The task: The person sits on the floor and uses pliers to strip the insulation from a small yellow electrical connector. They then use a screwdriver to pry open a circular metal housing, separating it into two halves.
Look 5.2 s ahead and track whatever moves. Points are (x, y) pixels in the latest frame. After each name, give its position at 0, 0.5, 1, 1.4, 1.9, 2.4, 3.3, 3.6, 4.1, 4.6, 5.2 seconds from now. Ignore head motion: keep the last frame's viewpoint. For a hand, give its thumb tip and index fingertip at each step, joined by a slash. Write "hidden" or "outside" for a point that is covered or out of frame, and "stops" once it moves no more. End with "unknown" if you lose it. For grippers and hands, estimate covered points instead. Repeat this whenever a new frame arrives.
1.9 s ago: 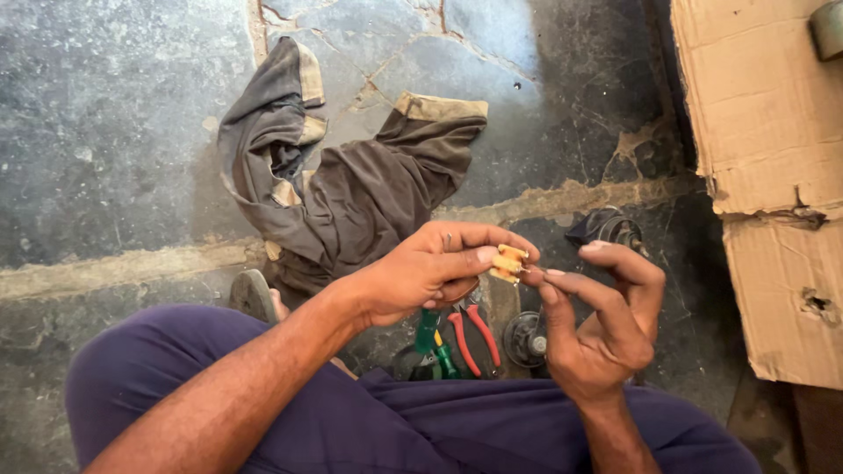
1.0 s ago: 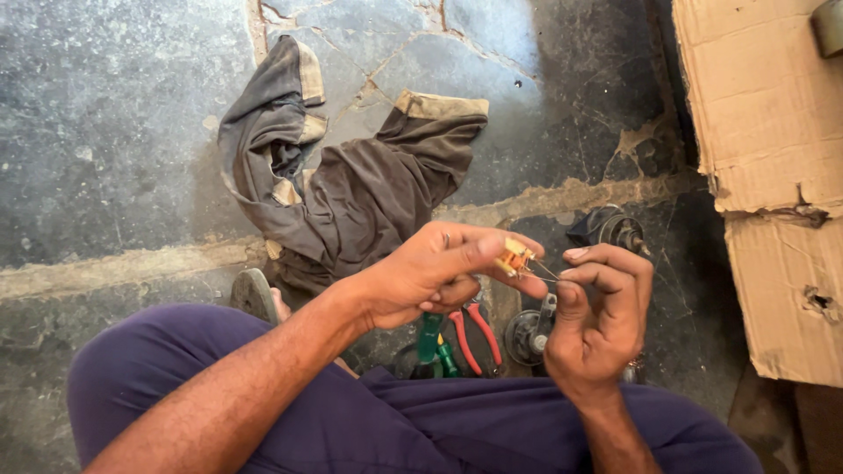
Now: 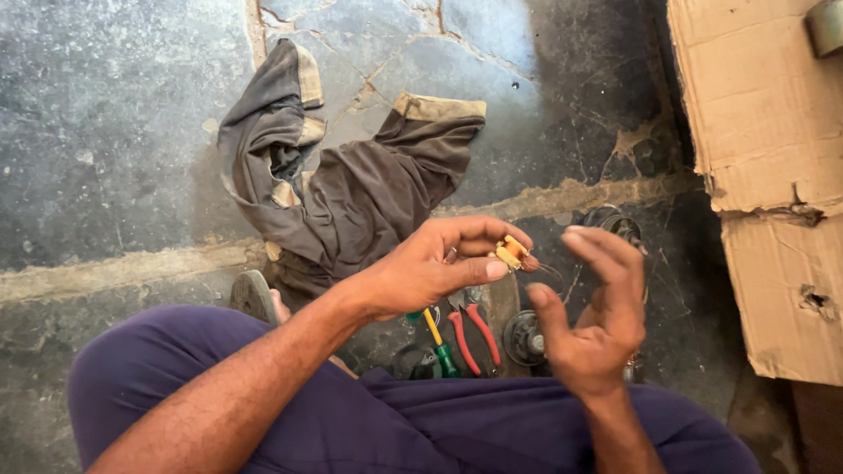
small yellow connector with copper coil: (512, 253) (513, 265) (505, 254) (505, 258) (495, 238) (516, 244) (513, 248) (511, 244) (509, 239) (506, 233) (506, 242)
green-handled screwdriver with yellow shaft: (415, 315) hidden hidden hidden hidden hidden (408, 309) (418, 307) (427, 268) (390, 287) (370, 332)
left hand: (501, 269)/(527, 244) (505, 288)/(527, 252) (504, 283)/(507, 230) (505, 281)/(508, 229) (499, 261)/(488, 215) (511, 274)/(499, 206) (469, 196)/(471, 231) (464, 189)/(476, 219) (460, 248)/(474, 184) (421, 267)/(482, 186) (406, 249)/(410, 230)
right hand: (535, 281)/(575, 241) (548, 274)/(552, 270) (556, 269)/(573, 235) (530, 276)/(532, 269) (488, 314)/(491, 309) (532, 256)/(531, 220) (539, 240)/(536, 222) (458, 281)/(476, 210) (499, 248)/(501, 218) (498, 254)/(500, 250) (548, 221)/(549, 220)

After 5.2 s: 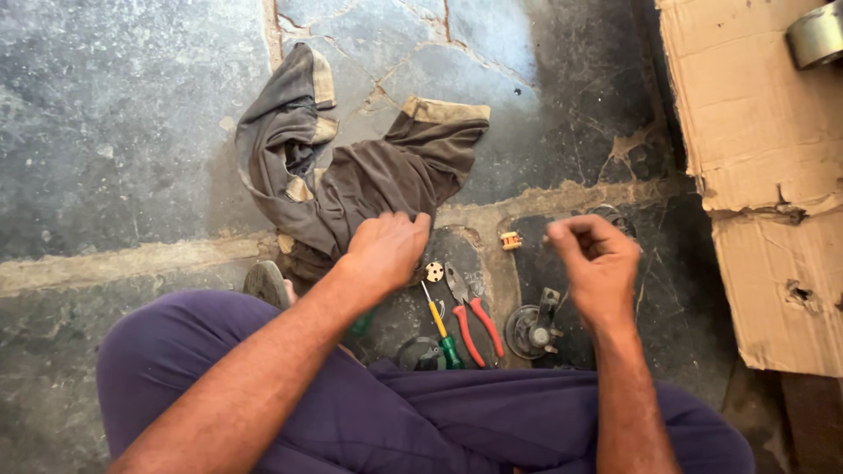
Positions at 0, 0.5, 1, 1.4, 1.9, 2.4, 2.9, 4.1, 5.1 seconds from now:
small yellow connector with copper coil: (510, 240) (510, 240) (518, 228) (525, 218) (518, 230) (525, 237) (501, 211) (476, 196) (484, 202)
red-handled pliers: (470, 313) (470, 313) (470, 313) (470, 313) (470, 313) (470, 313) (470, 313) (453, 287) (509, 218)
left hand: (410, 248)/(414, 229) (454, 244)/(468, 198) (463, 231)/(475, 192) (495, 239)/(514, 182) (507, 257)/(515, 207) (512, 259)/(522, 221) (495, 231)/(494, 190) (481, 214)/(483, 164) (480, 220)/(486, 186)
right hand: (548, 219)/(550, 218) (440, 297)/(474, 278) (503, 250)/(498, 227) (521, 237)/(543, 202) (532, 243)/(541, 193) (533, 243)/(545, 193) (460, 299)/(478, 255) (455, 295)/(465, 275) (521, 240)/(535, 187)

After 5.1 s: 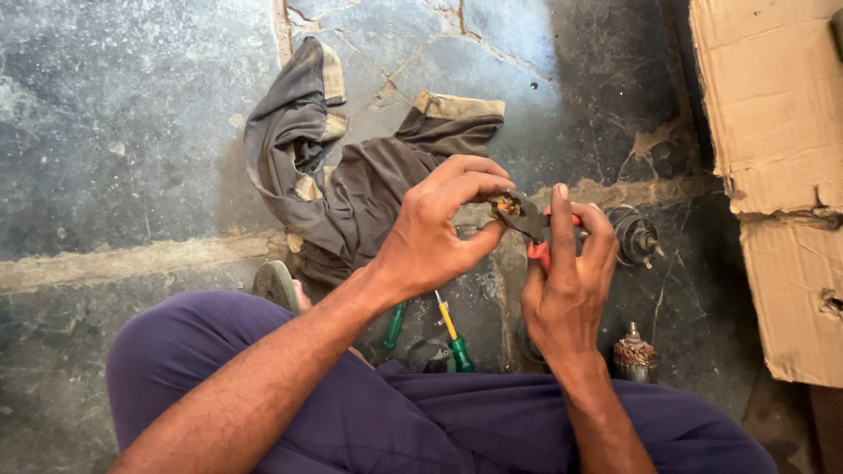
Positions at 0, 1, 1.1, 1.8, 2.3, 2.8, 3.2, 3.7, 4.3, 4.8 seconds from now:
small yellow connector with copper coil: (504, 204) (485, 188) (486, 187) (494, 198) (506, 199) (495, 198) (508, 221) (501, 200) (499, 207) (479, 223)
red-handled pliers: (544, 229) (539, 253) (541, 251) (524, 245) (523, 256) (530, 248) (601, 235) (574, 246) (556, 248) (534, 266)
left hand: (498, 223)/(506, 188) (491, 200)/(488, 166) (493, 200)/(489, 164) (496, 212)/(504, 176) (504, 215)/(513, 176) (505, 215)/(496, 185) (512, 227)/(525, 215) (497, 216)/(515, 180) (501, 233)/(512, 187) (476, 250)/(501, 213)
right hand: (540, 244)/(558, 190) (532, 271)/(500, 232) (513, 271)/(500, 218) (504, 249)/(518, 210) (506, 275)/(489, 252) (527, 254)/(532, 215) (561, 240)/(567, 212) (541, 250)/(532, 220) (555, 261)/(563, 208) (538, 272)/(534, 229)

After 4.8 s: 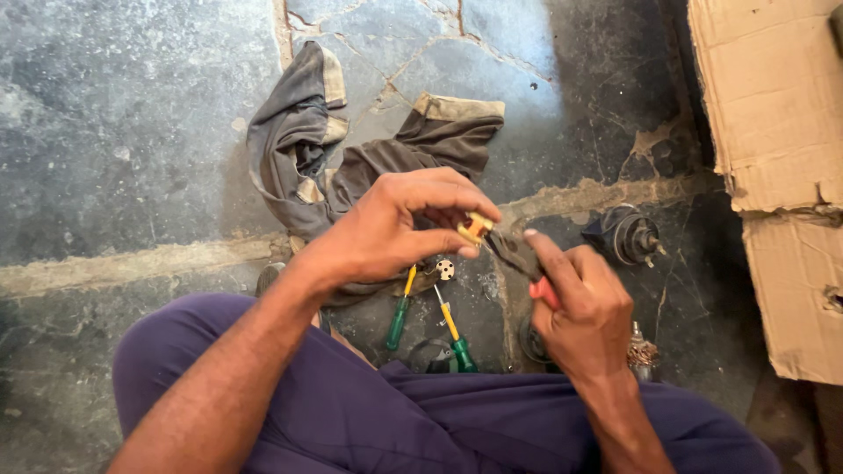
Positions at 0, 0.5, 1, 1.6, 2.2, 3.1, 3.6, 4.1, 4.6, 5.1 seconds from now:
small yellow connector with copper coil: (476, 228) (482, 244) (484, 231) (488, 238) (490, 205) (491, 192) (478, 202) (482, 212) (486, 224) (494, 214)
red-handled pliers: (528, 270) (509, 295) (512, 274) (515, 277) (515, 255) (525, 249) (512, 253) (537, 244) (545, 248) (543, 249)
left hand: (474, 255)/(497, 218) (467, 266)/(502, 240) (483, 254)/(509, 222) (496, 265)/(490, 211) (471, 192)/(503, 211) (478, 207)/(497, 172) (471, 189)/(488, 173) (471, 183)/(490, 192) (483, 197)/(499, 210) (491, 227)/(505, 202)
right hand: (537, 276)/(532, 233) (479, 310)/(470, 291) (485, 275)/(487, 253) (492, 260)/(498, 246) (493, 256)/(499, 230) (506, 253)/(509, 227) (504, 260)/(511, 228) (551, 257)/(552, 204) (562, 248)/(560, 206) (560, 248)/(560, 205)

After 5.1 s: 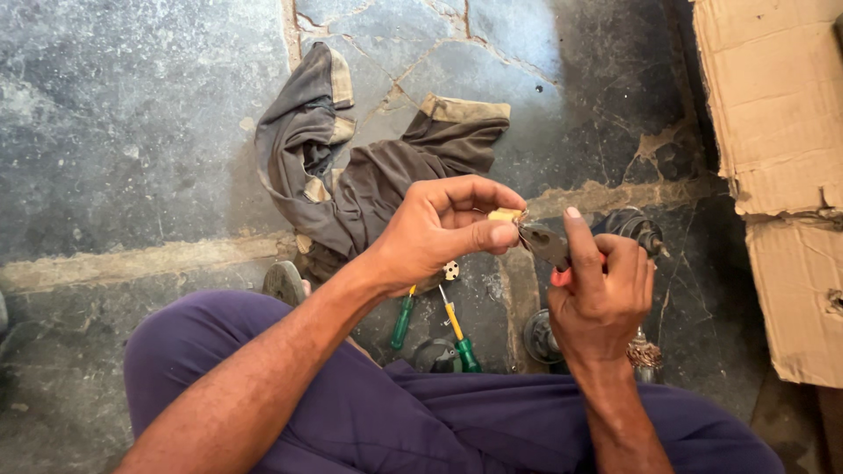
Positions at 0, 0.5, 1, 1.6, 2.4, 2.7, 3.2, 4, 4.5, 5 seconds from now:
small yellow connector with copper coil: (507, 217) (516, 210) (512, 207) (520, 229) (515, 230) (508, 231) (507, 220) (506, 209) (507, 214) (508, 217)
red-handled pliers: (555, 253) (549, 258) (562, 250) (560, 262) (556, 264) (553, 264) (552, 258) (554, 262) (534, 276) (538, 272)
left hand: (505, 230)/(517, 206) (507, 226)/(521, 194) (500, 210)/(517, 189) (502, 213)/(526, 213) (499, 209)/(522, 215) (496, 207)/(514, 225) (505, 234)/(511, 204) (494, 215)/(510, 182) (503, 233)/(516, 195) (503, 233)/(518, 198)
right hand: (571, 252)/(572, 208) (523, 264)/(523, 239) (536, 258)/(542, 222) (544, 262)/(557, 217) (558, 266)/(555, 221) (560, 270)/(560, 232) (561, 269)/(559, 233) (531, 275)/(523, 242) (514, 290)/(499, 256) (515, 285)/(509, 252)

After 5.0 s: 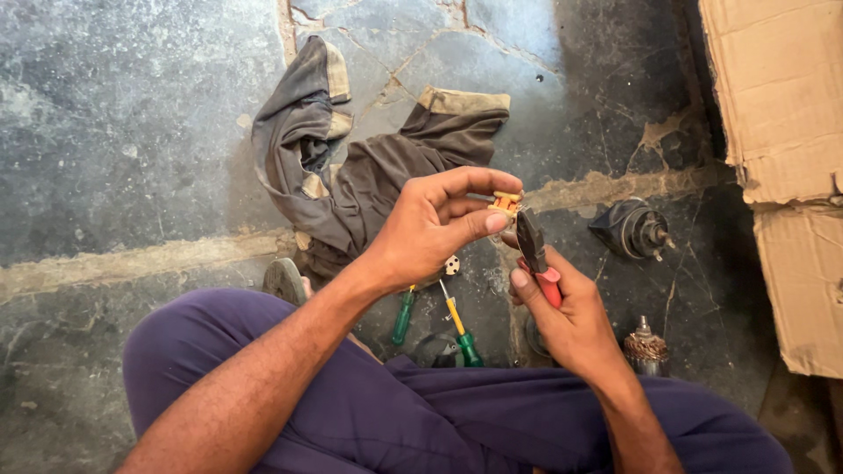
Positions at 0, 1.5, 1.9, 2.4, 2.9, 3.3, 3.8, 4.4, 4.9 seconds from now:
left hand: (500, 221)/(514, 187) (480, 186)/(506, 192) (486, 195)/(511, 203) (487, 193)/(509, 210) (489, 191)/(504, 210) (494, 208)/(493, 209) (495, 195)/(514, 202) (502, 202)/(509, 184) (502, 226)/(518, 193)
right hand: (514, 274)/(507, 242) (521, 258)/(524, 225) (521, 262)/(529, 225) (527, 263)/(530, 226) (529, 261)/(531, 232) (543, 271)/(543, 231) (526, 271)/(521, 256) (543, 267)/(541, 238) (535, 260)/(537, 241)

